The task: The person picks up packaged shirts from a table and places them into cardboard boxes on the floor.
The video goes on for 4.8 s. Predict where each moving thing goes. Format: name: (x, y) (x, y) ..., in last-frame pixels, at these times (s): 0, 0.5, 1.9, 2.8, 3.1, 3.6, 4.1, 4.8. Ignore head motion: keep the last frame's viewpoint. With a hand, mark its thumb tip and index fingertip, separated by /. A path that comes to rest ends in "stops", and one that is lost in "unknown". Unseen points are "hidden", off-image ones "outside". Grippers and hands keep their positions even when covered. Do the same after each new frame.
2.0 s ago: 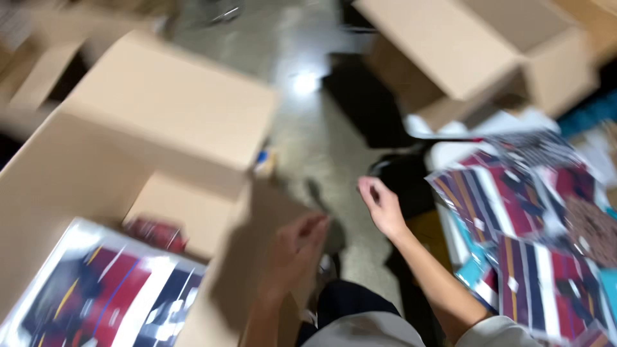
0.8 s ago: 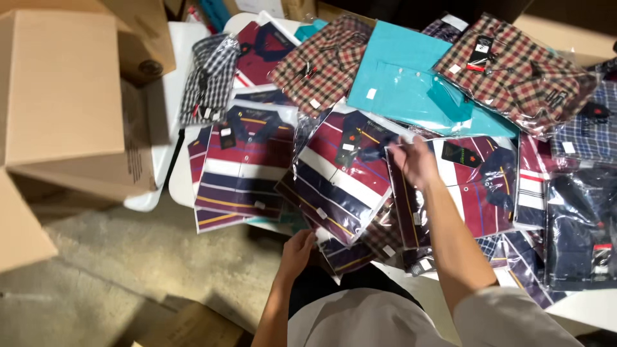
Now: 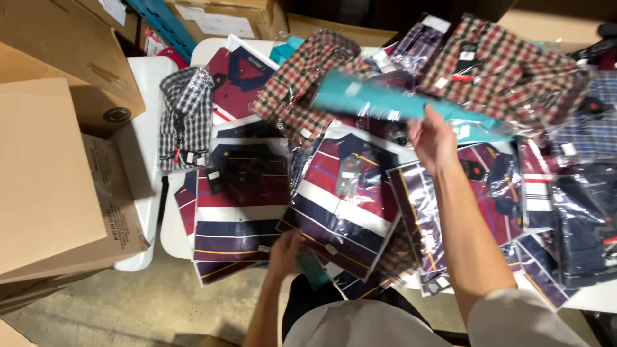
teal polo shirt in plastic bag: (400, 108) (383, 267) outside outside (29, 227) outside stops
left hand: (299, 235)/(302, 233) (327, 271)/(327, 259) outside outside outside/(3, 236) (14, 214)/(27, 210) outside (247, 262)/(250, 264)
right hand: (430, 108)/(423, 121) (431, 233)/(454, 247) outside outside/(17, 203) (68, 214)/(85, 199) outside (2, 315)/(16, 297) outside/(266, 346)

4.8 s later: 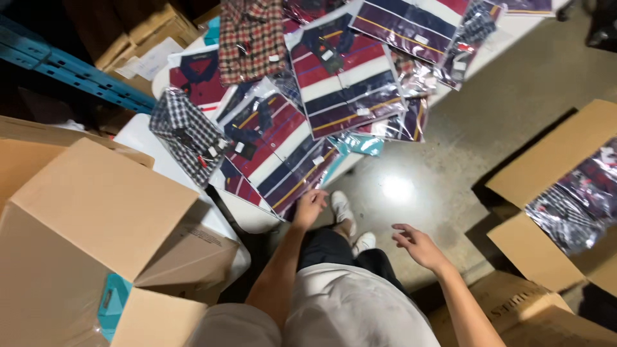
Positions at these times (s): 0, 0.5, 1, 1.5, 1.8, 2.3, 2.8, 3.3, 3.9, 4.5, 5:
red and beige plaid shirt in plastic bag: (253, 40) (253, 40) (247, 23) outside (461, 24) (593, 108) outside outside outside outside outside
left hand: (322, 192)/(326, 194) (264, 89)/(266, 90) (235, 53)/(239, 75) (257, 29)/(249, 8) (349, 48)/(356, 35) (531, 90)/(516, 82) outside outside outside outside outside
right hand: (392, 235)/(391, 228) (417, 175)/(416, 176) (391, 156)/(395, 153) (392, 98)/(380, 104) (486, 47)/(477, 60) outside/(615, 127) outside outside outside outside (605, 176)/(599, 182)

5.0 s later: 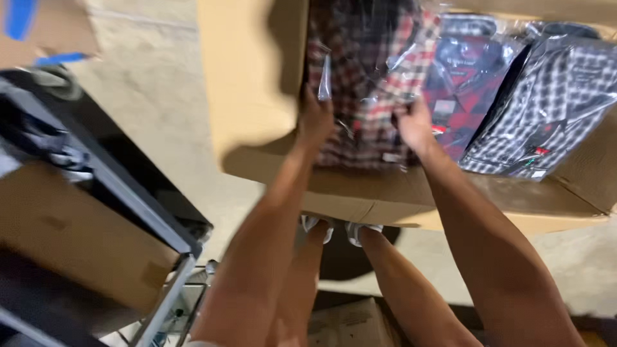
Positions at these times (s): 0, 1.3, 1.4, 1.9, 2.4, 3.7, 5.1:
red and beige plaid shirt in plastic bag: (366, 85) (379, 91) stops
left hand: (330, 99)/(312, 84) outside outside unknown
right hand: (402, 100)/(409, 88) outside outside outside outside unknown

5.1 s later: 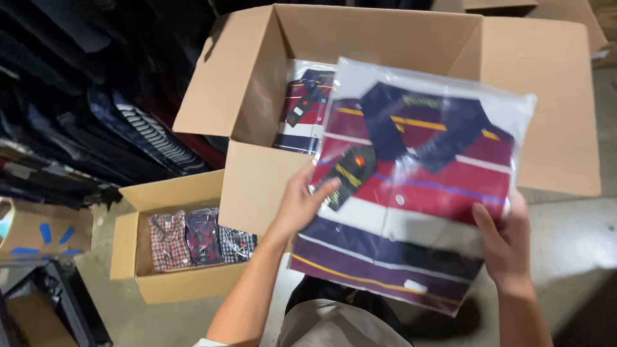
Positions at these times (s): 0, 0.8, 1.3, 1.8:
maroon, white and navy striped polo in plastic bag: (410, 188) (322, 116) (323, 111) (384, 104)
left hand: (340, 180)/(336, 153) (306, 127)/(300, 102) (326, 124)/(318, 124) (491, 176)/(505, 181)
right hand: (484, 204)/(487, 186) (349, 130)/(367, 118) (359, 130)/(369, 127) (500, 268)/(501, 257)

